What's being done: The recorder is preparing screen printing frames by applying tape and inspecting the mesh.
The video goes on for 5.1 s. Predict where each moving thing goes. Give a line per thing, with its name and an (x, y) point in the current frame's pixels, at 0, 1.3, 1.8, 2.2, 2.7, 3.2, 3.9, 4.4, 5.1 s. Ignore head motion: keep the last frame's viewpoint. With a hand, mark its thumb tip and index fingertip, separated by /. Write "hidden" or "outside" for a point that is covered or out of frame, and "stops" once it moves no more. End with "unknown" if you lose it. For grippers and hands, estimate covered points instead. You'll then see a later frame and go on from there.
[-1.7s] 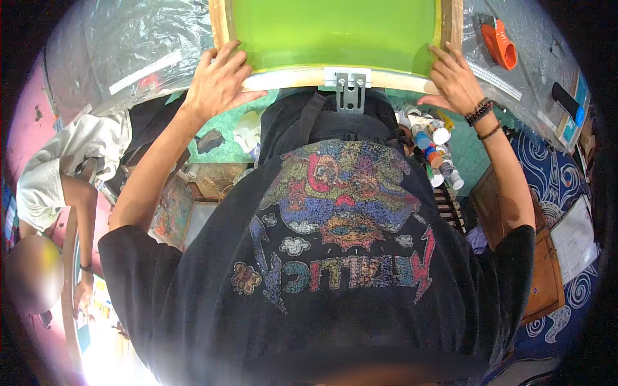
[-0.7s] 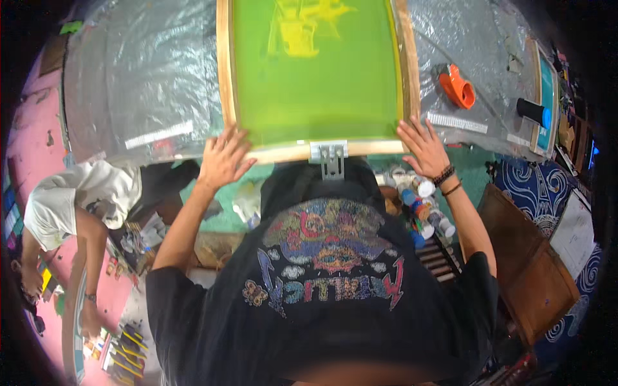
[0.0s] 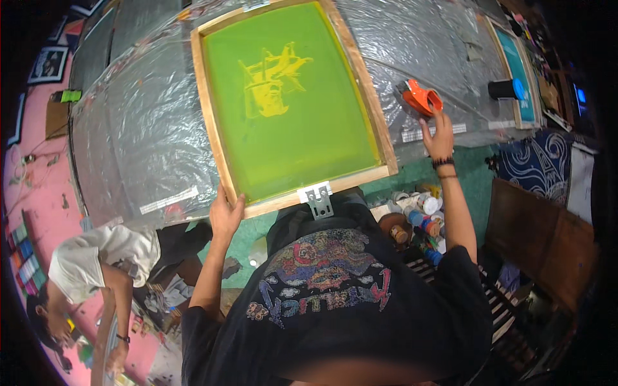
orange tape dispenser: (422, 98) (370, 168) (312, 175) (324, 159) (426, 116) (402, 116) (416, 88) stops
shorter strip of clear tape: hidden hidden hidden (274, 171) (308, 149) (301, 144) (299, 148) (299, 146) (265, 50)
left hand: (243, 195)/(224, 181) (332, 182)/(340, 160) (284, 168)/(284, 162) (240, 166)/(240, 166) (216, 167)/(218, 170) (215, 166)/(216, 169) (212, 167)/(214, 171) (214, 170)/(216, 174) (195, 72)/(183, 79)
right hand: (421, 123)/(431, 106) (374, 188)/(366, 153) (315, 197)/(311, 161) (332, 171)/(331, 136) (420, 119)/(425, 105) (399, 120)/(410, 108) (412, 90)/(427, 75) (383, 116)/(379, 125) (369, 31)/(377, 29)

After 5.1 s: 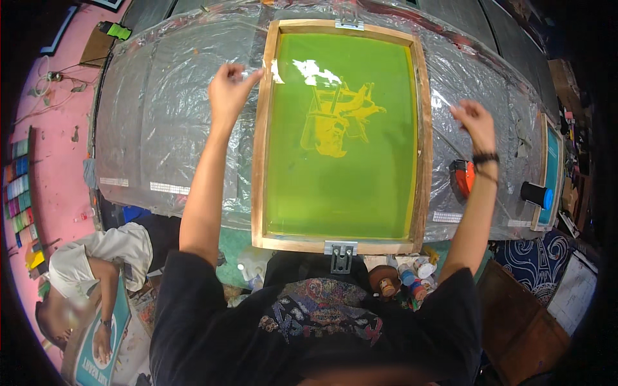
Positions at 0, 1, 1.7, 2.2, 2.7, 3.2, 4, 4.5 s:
shorter strip of clear tape: (348, 82) (347, 35) stops
left hand: (261, 72)/(243, 73) (284, 33)/(265, 28) (283, 37)/(275, 39) (281, 39)/(269, 43) (282, 36)/(274, 38) (285, 34)/(276, 33) (286, 35)/(274, 27) (340, 55)/(334, 47)
right hand: (454, 108)/(460, 106) (409, 49)/(427, 54) (411, 51)/(430, 55) (414, 53)/(431, 60) (410, 51)/(427, 56) (410, 51)/(426, 54) (409, 50)/(431, 51) (380, 47)/(382, 39)

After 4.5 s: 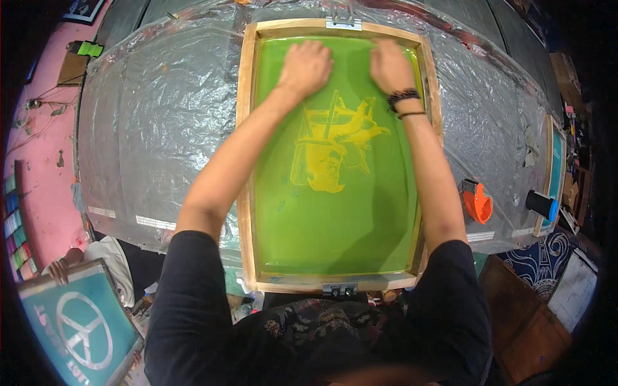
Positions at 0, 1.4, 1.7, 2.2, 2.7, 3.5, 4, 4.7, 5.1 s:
left hand: (329, 62)/(321, 52) (251, 123)/(233, 99) (253, 122)/(234, 98) (253, 120)/(235, 97) (256, 117)/(236, 95) (256, 117)/(238, 95) (253, 115)/(240, 93) (256, 168)/(240, 150) (254, 253)/(233, 235)
right hand: (376, 50)/(377, 41) (308, 45)/(312, 40) (393, 50)/(400, 48) (396, 53)/(403, 56) (365, 52)/(370, 53) (350, 47)/(358, 42) (396, 52)/(402, 51) (394, 254)/(404, 246) (422, 236)/(430, 222)

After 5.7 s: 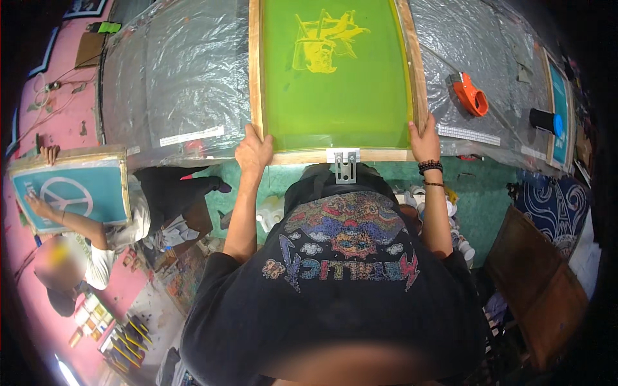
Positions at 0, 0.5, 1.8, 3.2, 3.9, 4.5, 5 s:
wooden screen printing frame with green mesh: (334, 58) (337, 56) (331, 57) (345, 74) (339, 86) (338, 91) (338, 91)
orange tape dispenser: (469, 96) (469, 96) (469, 96) (469, 96) (469, 96) (469, 96) (503, 94)
left hand: (270, 137)/(253, 131) (274, 125)/(255, 123) (326, 189)/(335, 195) (208, 55)/(209, 65) (219, 66)/(206, 75) (201, 95)/(196, 97) (334, 95)/(329, 89)
right hand: (413, 122)/(429, 111) (419, 116)/(433, 114) (444, 18)/(456, 8) (451, 78)/(468, 83) (443, 102)/(459, 107) (496, 110)/(511, 112) (490, 94)/(503, 87)

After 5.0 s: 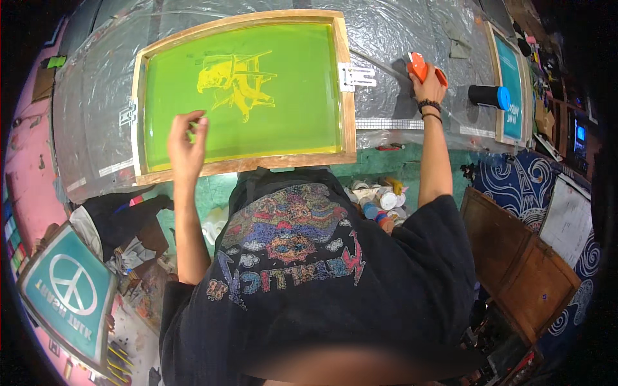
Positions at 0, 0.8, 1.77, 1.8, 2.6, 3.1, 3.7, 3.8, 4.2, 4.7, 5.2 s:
orange tape dispenser: (424, 70) (279, 135) (282, 159) (303, 157) (384, 151) (384, 149) (388, 147) (392, 147) (381, 145) (409, 97) (398, 104)
longer strip of clear tape: hidden hidden (196, 168) (195, 169) (231, 164) (235, 163) (235, 161) (236, 160) (238, 161) (248, 158) (234, 158)
left hand: (205, 119)/(202, 113) (241, 165)/(243, 140) (147, 166)/(149, 166) (138, 166)/(141, 167) stops
right hand: (413, 74)/(428, 64) (304, 148)/(272, 125) (288, 173)/(295, 140) (310, 169)/(316, 137) (384, 153)/(394, 137) (382, 151)/(394, 137) (387, 149)/(398, 136) (389, 148)/(402, 136) (378, 147)/(394, 137) (404, 101)/(425, 96) (362, 139)/(370, 143)

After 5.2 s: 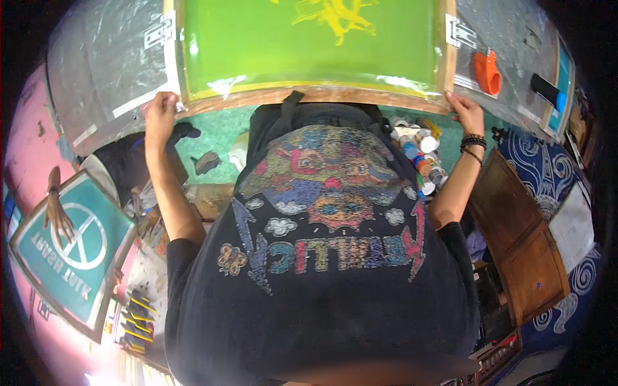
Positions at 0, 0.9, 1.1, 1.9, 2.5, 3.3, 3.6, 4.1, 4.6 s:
longer strip of clear tape: (314, 83) (317, 92) (315, 96) (312, 107) (300, 81) (304, 80) (304, 83) (307, 72) (305, 77)
left hand: (172, 97)/(173, 99) (167, 107)/(168, 107) (166, 110)/(169, 111) (157, 124)/(157, 122) (163, 103)/(158, 99) (169, 94)/(163, 90) (168, 88)/(167, 94) (191, 85)/(176, 89) (189, 87)/(175, 89)
right hand: (449, 92)/(449, 96) (456, 120)/(459, 117) (452, 122)/(455, 120) (449, 140)/(451, 138) (451, 98)/(452, 99) (465, 97)/(467, 100) (466, 95)/(467, 99) (440, 87)/(454, 96) (431, 86)/(448, 93)

